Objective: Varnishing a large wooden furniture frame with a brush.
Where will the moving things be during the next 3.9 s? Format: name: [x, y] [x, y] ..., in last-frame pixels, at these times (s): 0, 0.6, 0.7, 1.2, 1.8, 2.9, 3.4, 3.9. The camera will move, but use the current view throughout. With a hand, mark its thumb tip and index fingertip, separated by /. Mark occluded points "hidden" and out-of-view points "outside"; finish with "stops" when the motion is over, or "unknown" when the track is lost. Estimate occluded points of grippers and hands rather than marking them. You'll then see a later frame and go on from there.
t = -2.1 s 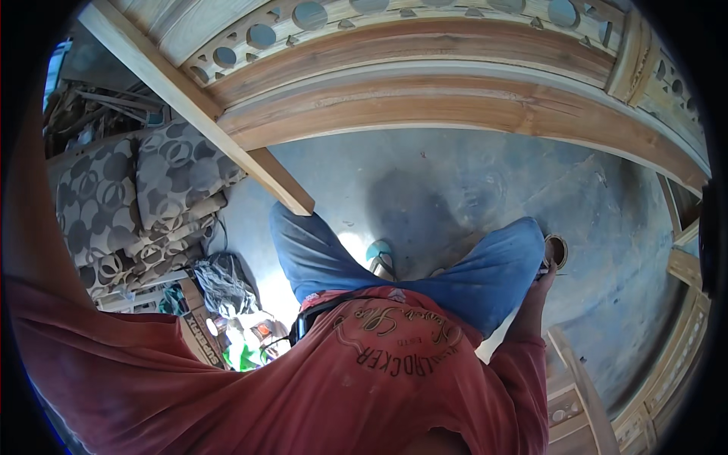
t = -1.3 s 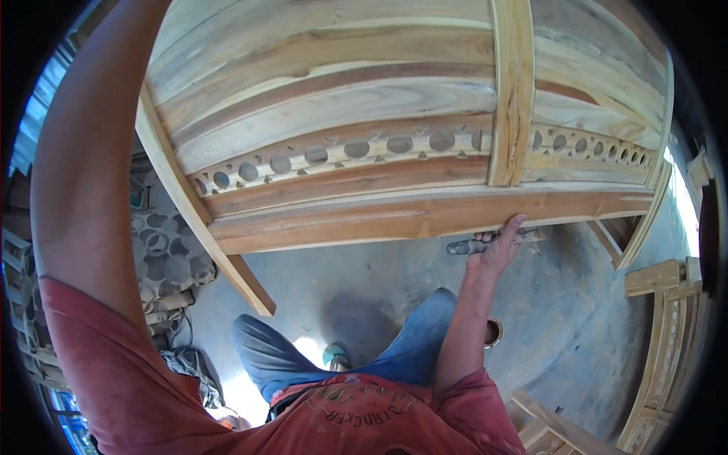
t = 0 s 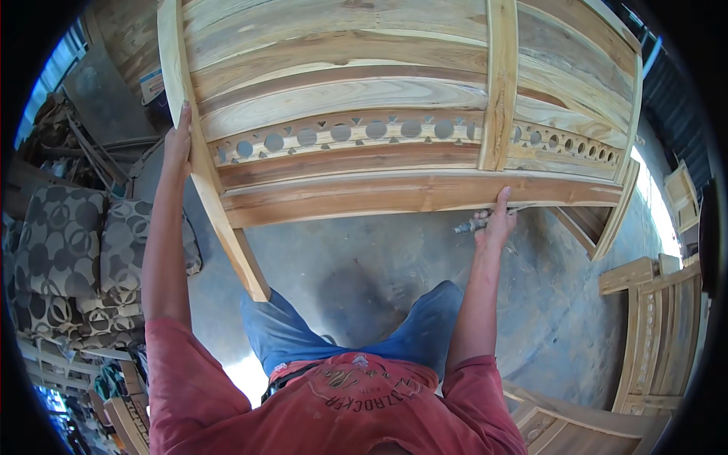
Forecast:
large carved wooden headboard frame: [398, 108] [389, 124] [375, 117] [353, 95] [329, 81] [330, 96] [372, 106] hidden
putty knife with dark handle: [483, 222] [497, 255] [498, 289] [461, 363] [464, 337] [465, 328] [483, 321] [454, 260]
left hand: [188, 104]/[197, 125] [196, 98]/[184, 125] [191, 95]/[183, 120] [188, 86]/[187, 104] [183, 86]/[175, 110] [180, 92]/[173, 113] [189, 89]/[182, 112] unknown
right hand: [509, 188]/[502, 195] [516, 229]/[505, 232] [516, 270]/[505, 267] [469, 357]/[466, 355] [469, 337]/[464, 338] [464, 323]/[460, 326] [479, 336]/[482, 324] [443, 278]/[452, 257]

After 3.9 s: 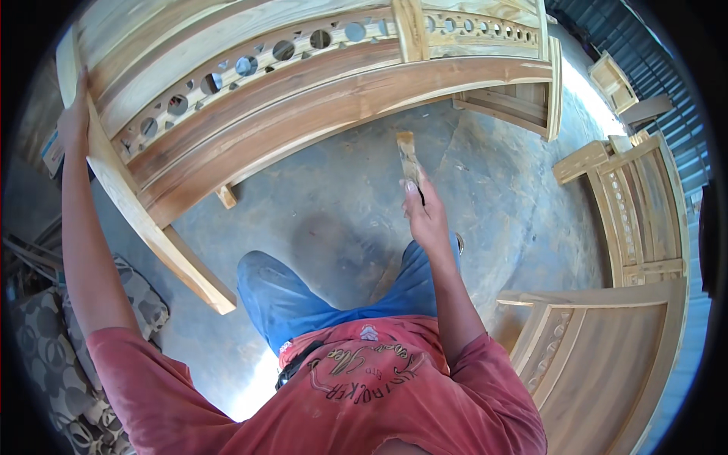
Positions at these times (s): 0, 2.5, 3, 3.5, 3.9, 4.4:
large carved wooden headboard frame: hidden hidden hidden [277, 81] [284, 69] [281, 58]
putty knife with dark handle: [411, 171] [385, 108] [394, 143] [379, 156] [374, 151] [462, 116]
right hand: [407, 193]/[407, 169] [402, 135]/[379, 105] [387, 158]/[388, 124] [373, 146]/[383, 131] [364, 151]/[375, 126] [455, 123]/[465, 101]

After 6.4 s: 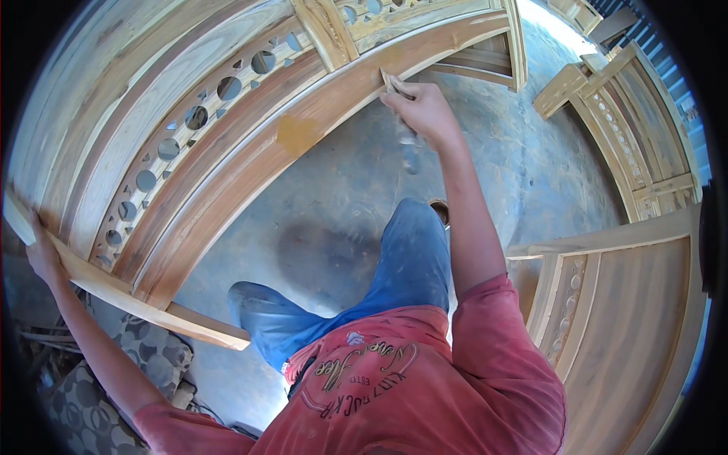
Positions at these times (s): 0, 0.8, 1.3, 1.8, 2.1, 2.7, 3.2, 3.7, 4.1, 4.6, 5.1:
large carved wooden headboard frame: [216, 102] [219, 102] [221, 106] [221, 99] [223, 95] hidden hidden [227, 98] [224, 97] [231, 95] [230, 94]
putty knife with dark handle: [399, 111] [383, 96] [399, 97] [372, 128] [384, 96] [362, 93] [393, 76] [395, 107] [355, 139] [392, 76] [399, 109]
right hand: [387, 99]/[393, 87] [380, 111]/[376, 81] [380, 82]/[386, 70] [363, 125]/[363, 104] [381, 108]/[380, 80] [365, 112]/[359, 84] [401, 92]/[394, 70] [382, 80]/[388, 75] [353, 125]/[358, 108] [393, 85]/[391, 62] [382, 93]/[387, 81]

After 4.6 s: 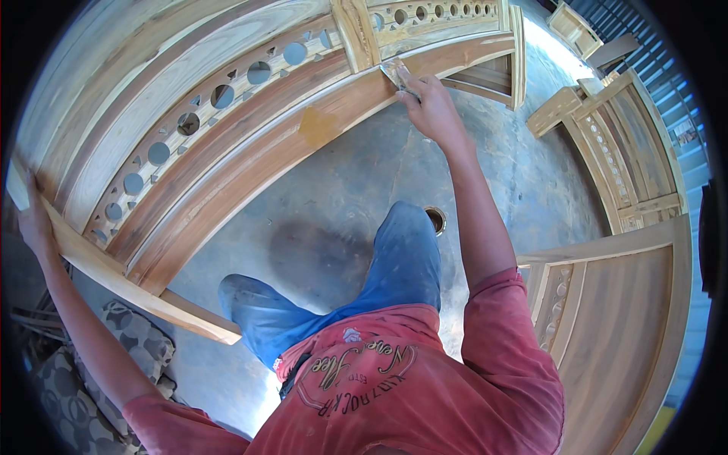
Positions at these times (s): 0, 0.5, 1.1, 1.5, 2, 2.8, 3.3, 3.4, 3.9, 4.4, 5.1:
large carved wooden headboard frame: [239, 85] [239, 84] [234, 83] [235, 82] [233, 85] [230, 85] [212, 80] [191, 84] [183, 87] [170, 97] [221, 112]
putty knife with dark handle: [404, 82] [407, 114] [393, 98] [383, 106] [382, 117] [410, 94] [456, 219] [451, 231] [434, 238] [429, 229] [443, 247]
left hand: [34, 176]/[31, 197] [35, 174]/[29, 197] [34, 174]/[33, 194] [34, 177]/[34, 196] [34, 176]/[34, 195] [34, 175]/[37, 193] [34, 173]/[36, 196] [31, 180]/[32, 203] [28, 182]/[28, 211] [21, 195]/[22, 221] [28, 185]/[30, 219]
right hand: [404, 91]/[404, 69] [394, 97]/[398, 87] [392, 111]/[388, 87] [384, 118]/[381, 93] [378, 92]/[391, 86] [404, 94]/[405, 72] [461, 198]/[451, 197] [458, 218]/[448, 216] [434, 239]/[432, 241] [428, 229]/[429, 234] [447, 243]/[440, 241]

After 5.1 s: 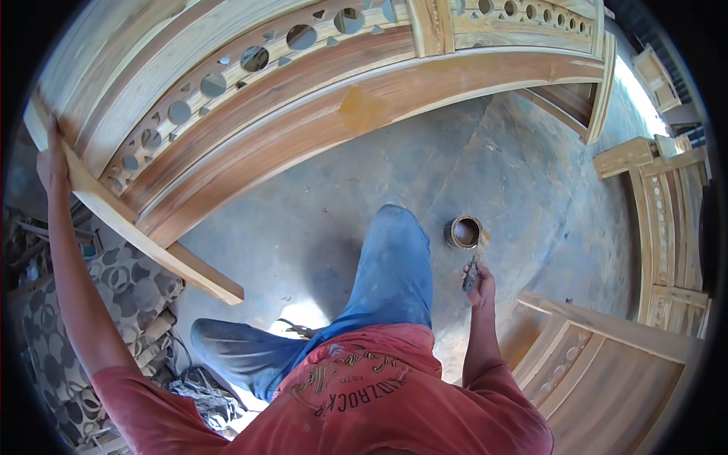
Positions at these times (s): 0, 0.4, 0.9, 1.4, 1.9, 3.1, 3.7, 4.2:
large carved wooden headboard frame: [279, 66] [278, 50] [286, 72] [287, 72] [249, 85] [269, 85] [258, 87] [251, 93]
putty knife with dark handle: [474, 265] [498, 257] [347, 287] [297, 213] [285, 156] [269, 175] [250, 201] [242, 215]
left hand: [59, 118]/[59, 146] [70, 93]/[70, 117] [105, 58]/[111, 67] [120, 51]/[124, 54] [90, 77]/[84, 89] [101, 62]/[95, 74] [101, 67]/[85, 77] [94, 76]/[85, 86]
right hand: [480, 262]/[474, 258] [506, 261]/[500, 249] [352, 292]/[354, 272] [292, 237]/[302, 203] [291, 182]/[274, 151] [273, 199]/[264, 161] [255, 221]/[248, 185] [241, 195]/[236, 204]

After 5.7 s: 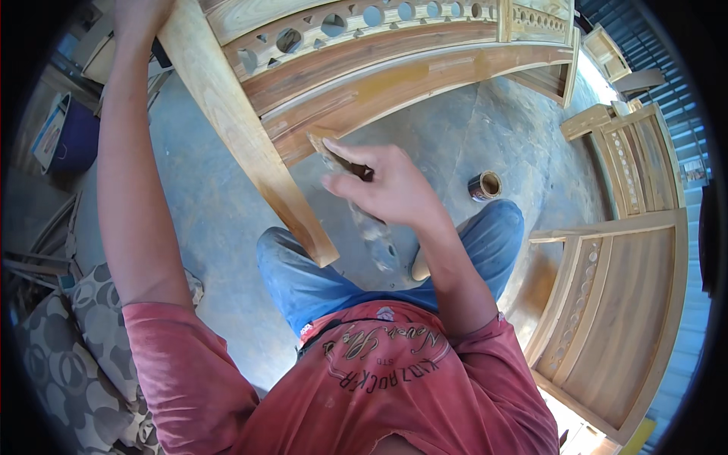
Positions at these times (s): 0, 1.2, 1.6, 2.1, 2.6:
large carved wooden headboard frame: [358, 48] [342, 56] [342, 50] [352, 52] [355, 54]
putty knife with dark handle: [355, 193] [336, 149] [359, 171] [298, 202] [369, 118]
right hand: [335, 179]/[332, 150] [340, 166]/[338, 132] [353, 159]/[363, 126] [295, 196]/[297, 158] [368, 140]/[371, 101]

